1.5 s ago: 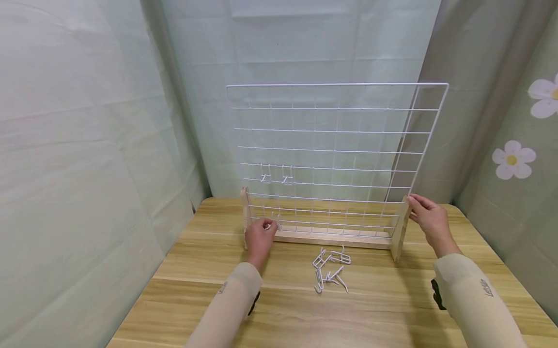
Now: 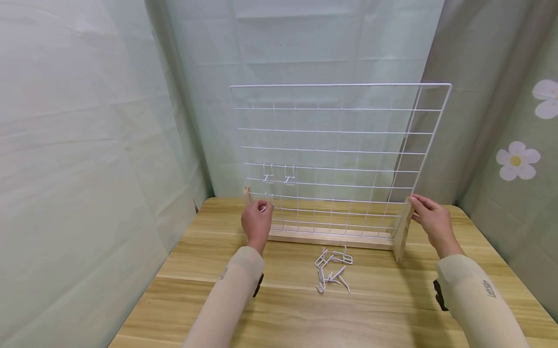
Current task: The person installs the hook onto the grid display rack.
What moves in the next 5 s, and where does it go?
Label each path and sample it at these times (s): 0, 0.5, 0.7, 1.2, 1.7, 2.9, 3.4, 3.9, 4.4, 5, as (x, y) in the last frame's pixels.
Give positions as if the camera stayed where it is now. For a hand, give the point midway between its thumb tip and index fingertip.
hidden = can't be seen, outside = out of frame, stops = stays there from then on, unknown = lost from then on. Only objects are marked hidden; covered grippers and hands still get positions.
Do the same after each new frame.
left hand: (259, 205) (258, 201) (259, 202) (260, 204) (262, 205) (265, 216) (277, 223) (294, 232) (302, 236) (307, 244)

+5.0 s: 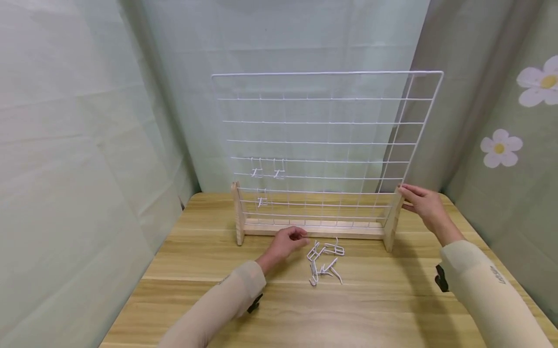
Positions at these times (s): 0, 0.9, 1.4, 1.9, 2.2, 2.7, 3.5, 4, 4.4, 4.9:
white wire hook: (315, 251) (317, 251) (318, 250) (311, 249) (308, 249) (308, 249) (305, 241) (300, 232) (300, 227) (295, 220)
left hand: (299, 239) (308, 252) (309, 252) (301, 250) (297, 250) (298, 252) (294, 245) (288, 235) (287, 232) (283, 225)

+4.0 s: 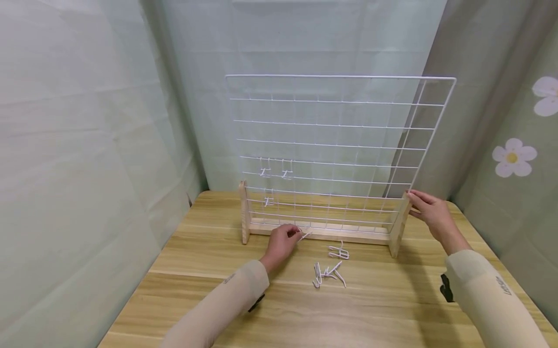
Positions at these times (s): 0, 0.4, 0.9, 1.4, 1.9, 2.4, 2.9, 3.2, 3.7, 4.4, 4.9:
white wire hook: (305, 233) (305, 229) (301, 221) (290, 208) (287, 200) (286, 194) (286, 195) (287, 198) stops
left hand: (293, 235) (292, 232) (289, 225) (280, 213) (277, 205) (274, 199) (276, 200) (277, 202) (278, 204) (267, 213) (249, 214)

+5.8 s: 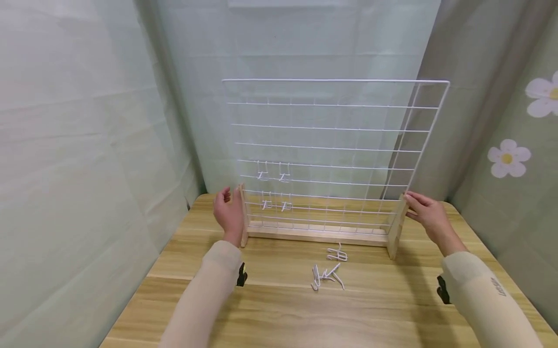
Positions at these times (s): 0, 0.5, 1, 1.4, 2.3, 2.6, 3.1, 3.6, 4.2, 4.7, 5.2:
left hand: (224, 189) (230, 178) stops
right hand: (396, 195) (398, 194) (398, 193) (399, 193) (399, 203) (386, 217) (356, 230) (342, 240) (335, 248) (331, 252) (329, 254)

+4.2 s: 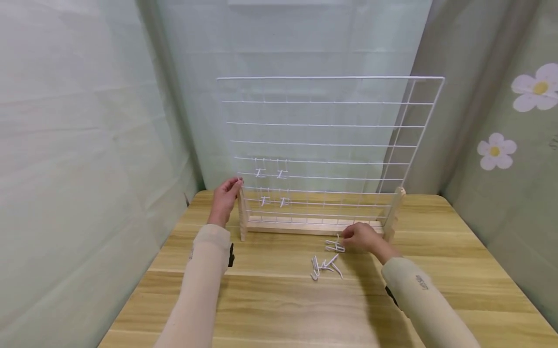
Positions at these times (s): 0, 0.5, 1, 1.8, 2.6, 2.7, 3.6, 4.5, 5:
white wire hook: (335, 246) (335, 245) (333, 246) (335, 245) (337, 238) (338, 236) (365, 189) (381, 168) (381, 170)
right hand: (332, 241) (329, 245) (327, 247) (328, 247) (332, 241) (331, 237) (357, 193) (373, 171) (372, 173)

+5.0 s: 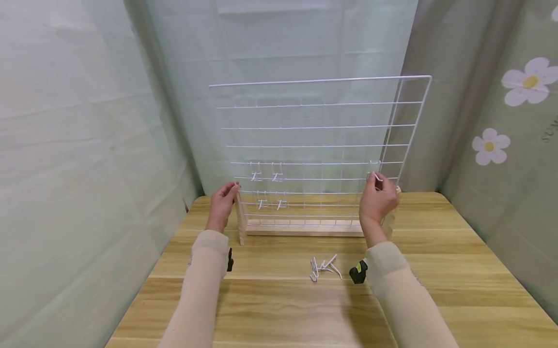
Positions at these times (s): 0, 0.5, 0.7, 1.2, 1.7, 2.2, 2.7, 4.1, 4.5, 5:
right hand: (366, 173) (362, 181) (360, 184) (352, 194) (346, 204) (341, 219) (338, 239) (326, 264) (324, 266) (323, 268)

